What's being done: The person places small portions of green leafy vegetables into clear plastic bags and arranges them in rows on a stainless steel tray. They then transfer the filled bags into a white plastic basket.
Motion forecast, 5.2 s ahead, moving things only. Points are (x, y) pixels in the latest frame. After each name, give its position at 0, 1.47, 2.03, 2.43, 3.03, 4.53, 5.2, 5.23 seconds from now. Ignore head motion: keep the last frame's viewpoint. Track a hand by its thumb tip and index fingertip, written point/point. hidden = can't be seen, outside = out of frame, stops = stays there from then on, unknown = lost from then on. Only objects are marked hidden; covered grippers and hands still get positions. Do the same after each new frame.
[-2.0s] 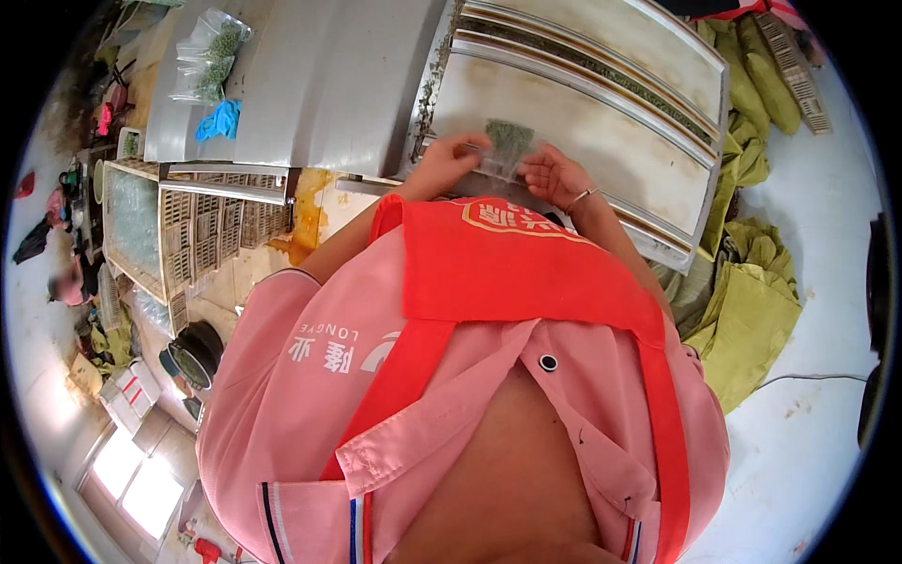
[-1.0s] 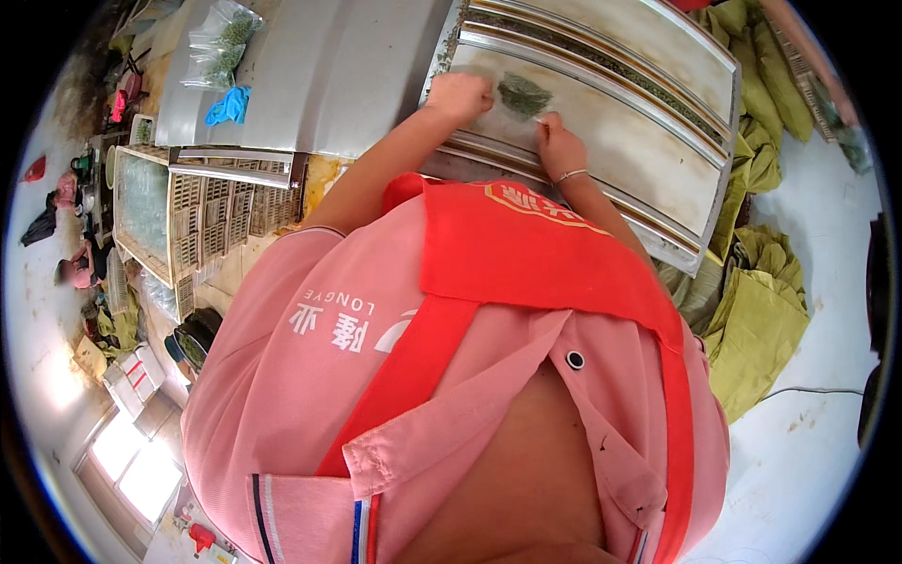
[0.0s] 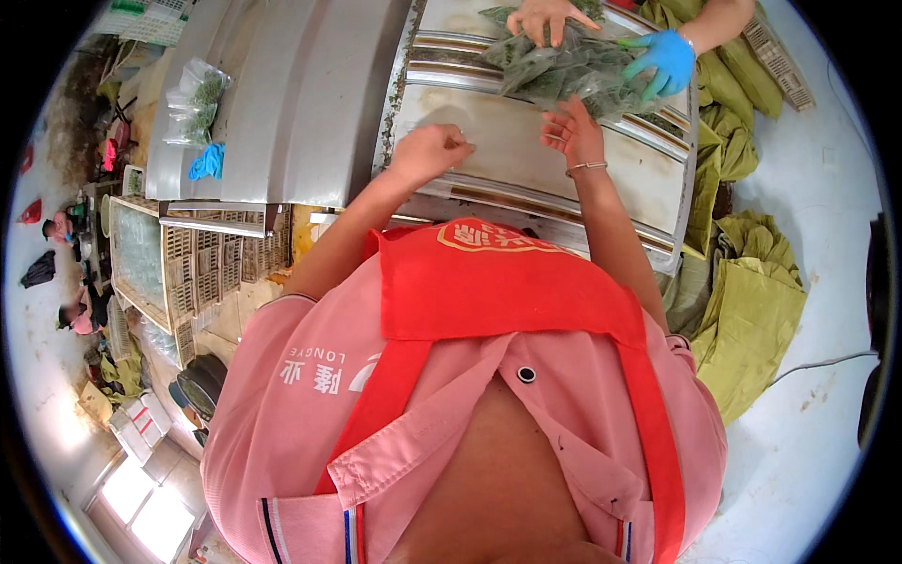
small clear bag of greens: hidden (508, 144) (490, 148) (477, 151) stops
small clear bag of greens: hidden hidden hidden (570, 118) (554, 151) (516, 157) stops
left hand: (471, 148)/(460, 150) (471, 154)/(465, 149) (522, 156)/(505, 156) (555, 128)/(554, 141) (541, 157)/(537, 159) (581, 152)/(582, 162) (575, 177)/(569, 174) (576, 175)/(570, 171)
right hand: (569, 104)/(558, 106) (524, 172)/(528, 170) (604, 117)/(619, 112) (585, 134)/(583, 137) (575, 168)/(574, 176) (607, 167)/(607, 166) (618, 182)/(619, 180) (619, 179)/(619, 176)

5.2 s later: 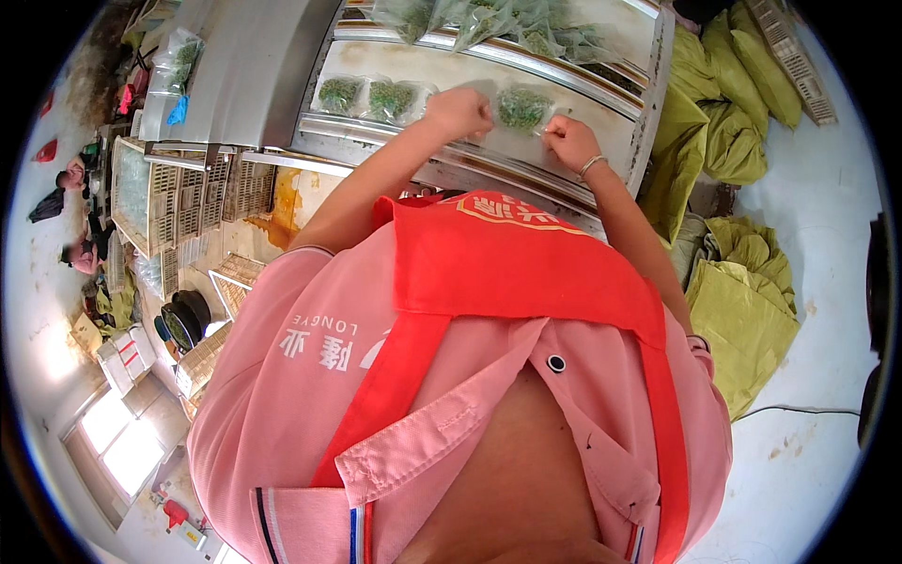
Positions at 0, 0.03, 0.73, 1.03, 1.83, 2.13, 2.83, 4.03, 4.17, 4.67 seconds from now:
small clear bag of greens: (523, 109) (524, 107) (506, 131) stops
small clear bag of greens: hidden hidden hidden (543, 75) (578, 138) (580, 140) (562, 150) stops
left hand: (484, 124)/(481, 121) (487, 122)/(483, 119) (471, 135)/(466, 129) (502, 98)/(508, 114) (535, 147)/(529, 144) (533, 142)/(530, 141) (520, 159)/(515, 153) (538, 140)/(526, 141) (539, 136)/(528, 139) (551, 114)/(545, 121)
right hand: (545, 134)/(547, 132) (547, 131)/(549, 129) (556, 63)/(554, 55) (561, 88)/(557, 86) (590, 162)/(591, 163) (584, 166)/(586, 165) (567, 199)/(563, 190) (593, 64)/(595, 61) (597, 61)/(597, 59) (584, 58)/(583, 53)

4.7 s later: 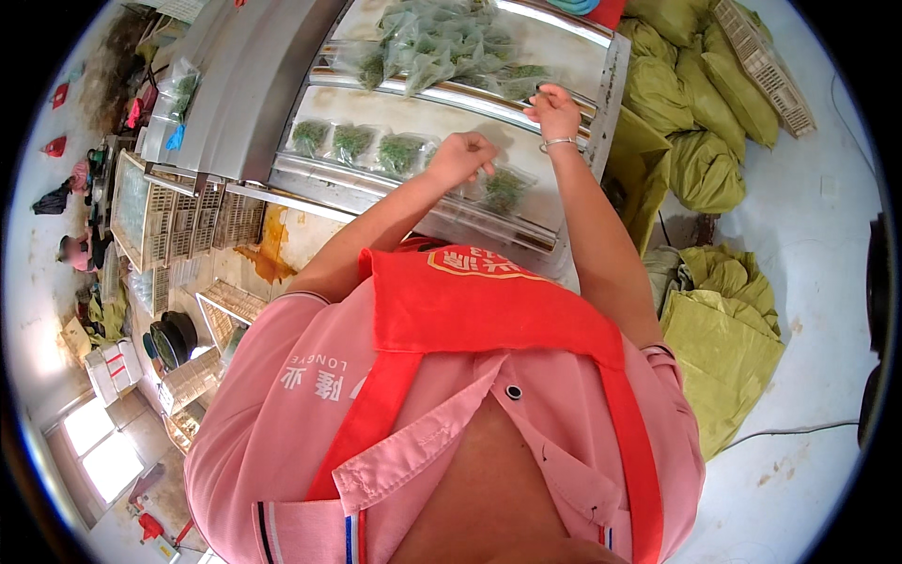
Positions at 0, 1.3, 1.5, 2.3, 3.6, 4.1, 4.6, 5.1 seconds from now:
small clear bag of greens: (521, 82) (535, 189) (541, 191) (541, 197) stops
small clear bag of greens: hidden hidden hidden hidden hidden (533, 86) (533, 86) (521, 114)
left hand: (494, 149)/(491, 156) (499, 205)/(497, 199) (511, 222)/(513, 209) (505, 239)/(510, 223) (481, 229)/(494, 220) (492, 237)/(496, 230) (497, 205)/(500, 193) (505, 123)/(503, 107)
right hand: (534, 93)/(534, 88) (552, 218)/(554, 218) (549, 223)/(553, 219) (550, 250)/(544, 239) (547, 267)/(542, 242) (542, 267)/(540, 244) (570, 117)/(577, 87) (541, 117)/(533, 112)

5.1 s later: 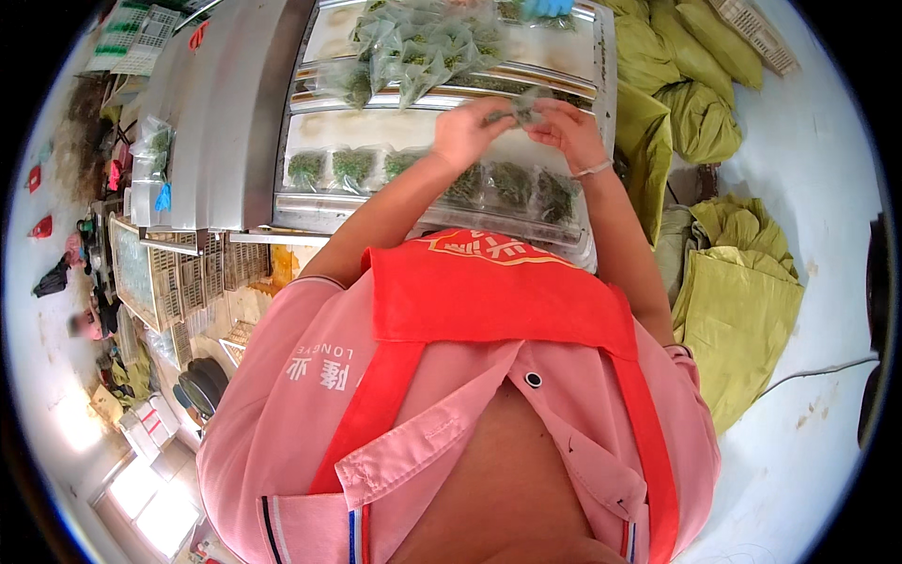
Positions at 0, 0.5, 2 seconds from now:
small clear bag of greens: (523, 110) (532, 137) (554, 139)
left hand: (511, 125)/(505, 107) (505, 110)/(501, 114) (516, 166)/(516, 149)
right hand: (547, 111)/(536, 107) (560, 122)/(559, 122) (578, 110)/(582, 108)

